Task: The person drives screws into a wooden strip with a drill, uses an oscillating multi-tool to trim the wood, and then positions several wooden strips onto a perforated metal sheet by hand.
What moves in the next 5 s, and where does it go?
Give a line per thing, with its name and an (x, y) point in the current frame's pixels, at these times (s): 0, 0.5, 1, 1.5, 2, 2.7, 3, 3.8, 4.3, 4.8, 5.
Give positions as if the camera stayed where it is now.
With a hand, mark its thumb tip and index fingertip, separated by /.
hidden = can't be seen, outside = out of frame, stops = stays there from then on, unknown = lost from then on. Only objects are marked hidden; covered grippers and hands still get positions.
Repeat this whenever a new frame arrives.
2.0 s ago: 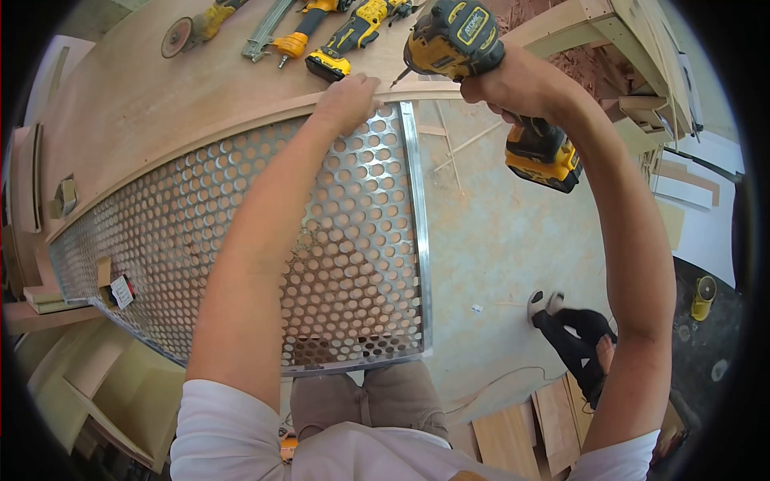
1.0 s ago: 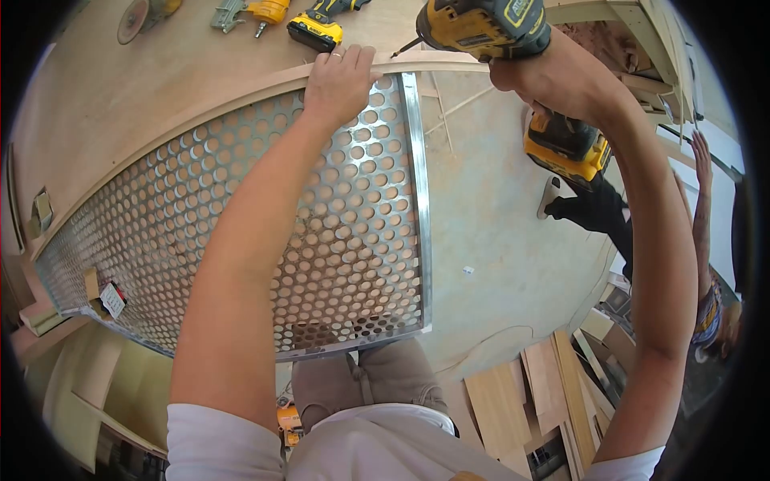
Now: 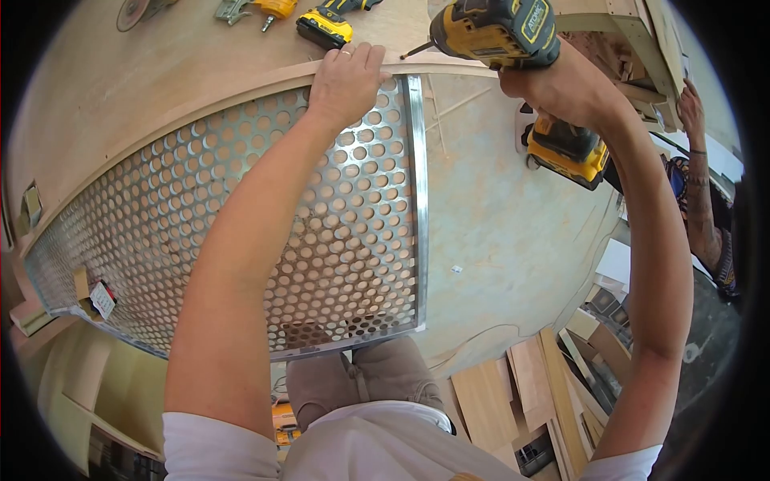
right hand: (512, 83)/(514, 77) (512, 84)/(508, 68) (514, 83)/(509, 69) (515, 83)/(509, 66) (520, 78)/(487, 45) (516, 80)/(511, 67) (518, 81)/(510, 62) (518, 87)/(508, 69) (520, 87)/(504, 63) stops

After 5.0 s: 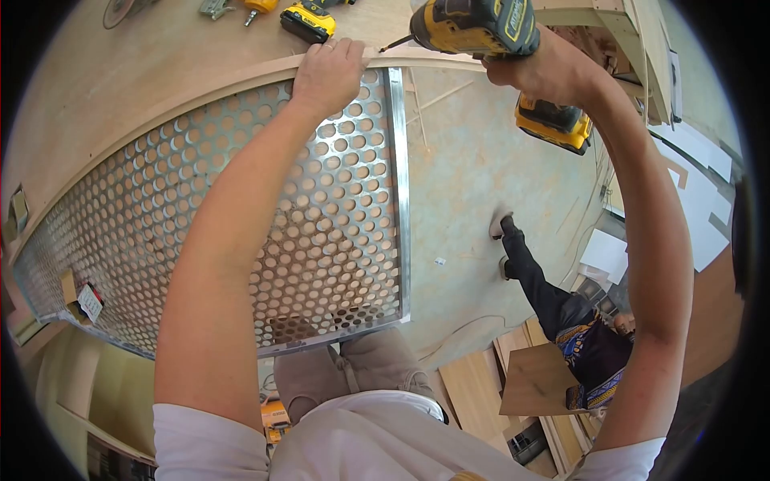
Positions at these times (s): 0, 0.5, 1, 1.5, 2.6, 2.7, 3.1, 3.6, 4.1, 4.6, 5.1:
yellow and black cordless impact driver: (498, 51) (497, 47) (497, 50) (497, 48) (497, 48) (497, 48) (497, 47) (500, 51) (502, 58) (507, 74) (496, 62)
left hand: (362, 63)/(357, 50) (386, 87)/(356, 49) (387, 93)/(356, 51) (389, 95)/(356, 50) (390, 100)/(356, 49) (391, 100)/(357, 50) (390, 100)/(355, 51) (391, 102)/(355, 51) (390, 101)/(355, 51) (391, 74)/(370, 39) (384, 63)/(372, 47)
right hand: (503, 76)/(484, 50) (501, 72)/(486, 45) (500, 72)/(482, 41) (501, 73)/(484, 44) (503, 69)/(484, 38) (502, 70)/(482, 37) (503, 74)/(480, 46) (502, 78)/(482, 49) (492, 81)/(480, 52) (489, 92)/(493, 74) (486, 63)/(495, 53)

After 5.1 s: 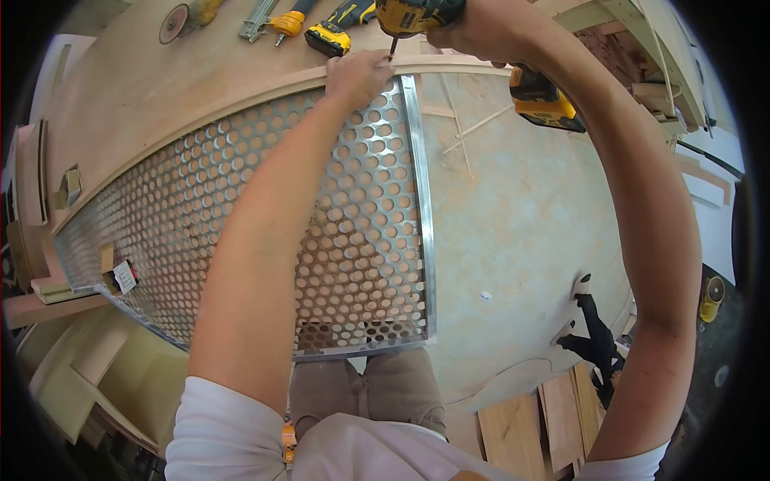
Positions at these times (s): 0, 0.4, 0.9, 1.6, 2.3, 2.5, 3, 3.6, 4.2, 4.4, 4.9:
yellow and black cordless impact driver: (463, 34) (461, 36) (483, 41) (324, 197) (281, 241) (267, 245) (271, 246) (276, 233) (484, 265) (507, 245) (506, 176)
small metal screw: hidden hidden hidden hidden hidden hidden hidden hidden (369, 136) (392, 125) (404, 87)
left hand: (393, 70)/(383, 58) (391, 67)/(389, 57) (401, 62)/(393, 58) (172, 85)/(155, 81) (63, 201)/(63, 197) (64, 190)/(63, 187) (61, 186)/(64, 189) (139, 202)/(144, 199) (361, 134)/(369, 132) (383, 118)/(392, 117) (398, 82)/(411, 81)
right hand: (449, 35)/(464, 28) (460, 49)/(474, 46) (479, 53)/(484, 44) (298, 211)/(315, 189) (273, 232)/(279, 228) (261, 235)/(267, 231) (261, 236)/(274, 230) (256, 235)/(263, 228) (455, 282)/(466, 258) (480, 260)/(491, 235) (484, 184)/(492, 163)

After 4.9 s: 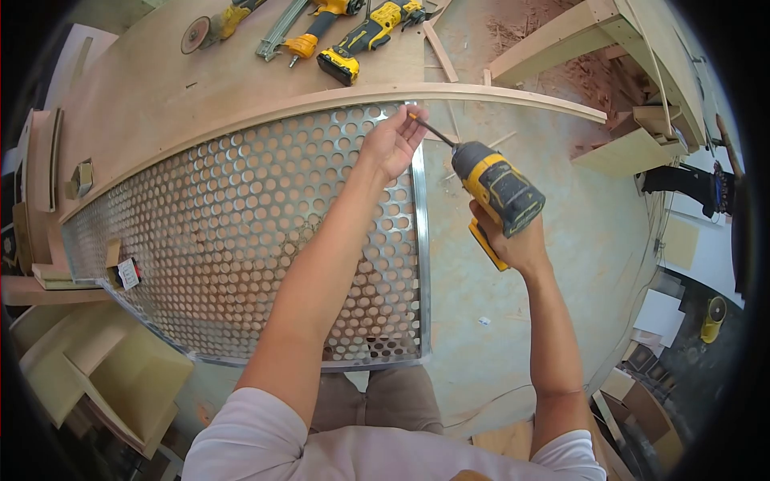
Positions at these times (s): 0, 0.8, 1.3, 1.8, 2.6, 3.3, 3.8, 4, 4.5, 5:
yellow and black cordless impact driver: (497, 198) (491, 121) (461, 57) (459, 58) (459, 55) (458, 58) (455, 61) (458, 62) (449, 59) (459, 62)
small metal screw: (407, 113) (390, 88) (388, 85) (369, 85) (382, 84) (380, 79) (372, 78) (373, 78) hidden hidden
left hand: (401, 108)/(413, 107) (403, 91)/(415, 91) (381, 94)/(382, 89) (379, 101)/(378, 90) stops
right hand: (476, 206)/(484, 186) (474, 135)/(482, 117) (453, 73)/(461, 72) (458, 77)/(457, 61) (449, 82)/(457, 70) (453, 85)/(462, 83) (455, 77)/(449, 71) (455, 77)/(438, 63) (452, 77)/(437, 60) (460, 76)/(444, 62)

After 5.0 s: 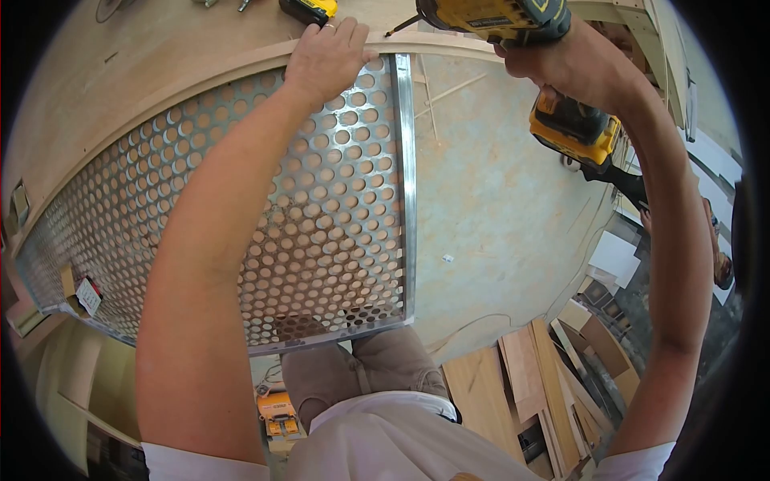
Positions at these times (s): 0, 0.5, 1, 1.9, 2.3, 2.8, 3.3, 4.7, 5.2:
yellow and black cordless impact driver: (517, 41) (517, 38) (519, 42) (509, 37) (501, 39) (505, 187) (355, 255) (310, 275) (309, 270)
left hand: (371, 50)/(358, 33) (370, 50)/(359, 33) (370, 50)/(359, 32) (370, 50)/(358, 32) (371, 50)/(359, 32) (339, 57)/(335, 31) (184, 91)/(178, 83) (14, 213)/(14, 208) (13, 213)/(14, 208)
right hand: (519, 63)/(490, 32) (520, 60)/(486, 26) (524, 63)/(486, 28) (517, 60)/(479, 28) (513, 63)/(488, 32) (468, 204)/(475, 176) (331, 263)/(330, 243) (301, 264)/(306, 256) (298, 259)/(306, 255)

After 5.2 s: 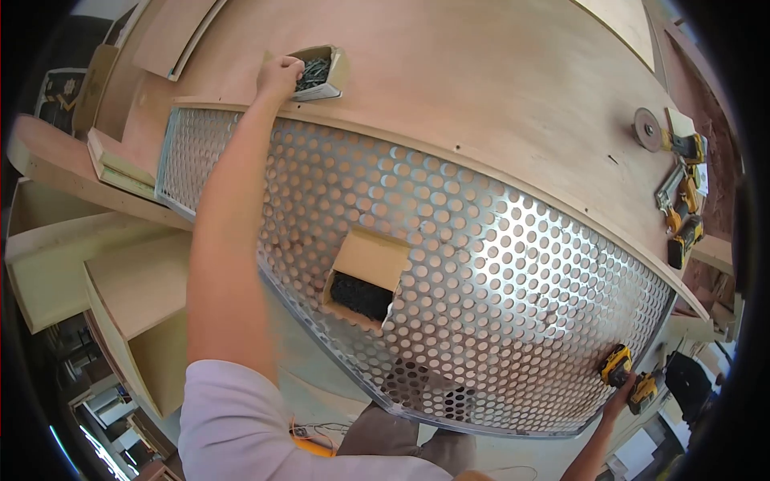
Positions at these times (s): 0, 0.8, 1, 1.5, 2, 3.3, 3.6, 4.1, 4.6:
yellow and black cordless impact driver: (632, 382) (630, 386) (650, 389) (662, 377) (673, 355) (707, 308) stops
small metal screw: hidden (630, 308) (651, 310) (659, 304) (672, 286) (682, 300) stops
left hand: (299, 67)/(300, 65) (632, 298)/(631, 293) (650, 306)/(649, 305) (662, 298)/(660, 299) (663, 274)/(664, 275) (644, 256)/(641, 245) (644, 260)/(644, 245) (643, 262)/(645, 246) (644, 254)/(644, 246)
right hand: (633, 375)/(626, 375) (618, 392)/(632, 377) (638, 394)/(643, 386) (653, 381)/(658, 373) (666, 359)/(671, 349) (702, 317)/(701, 311) (701, 318)/(701, 309) stops

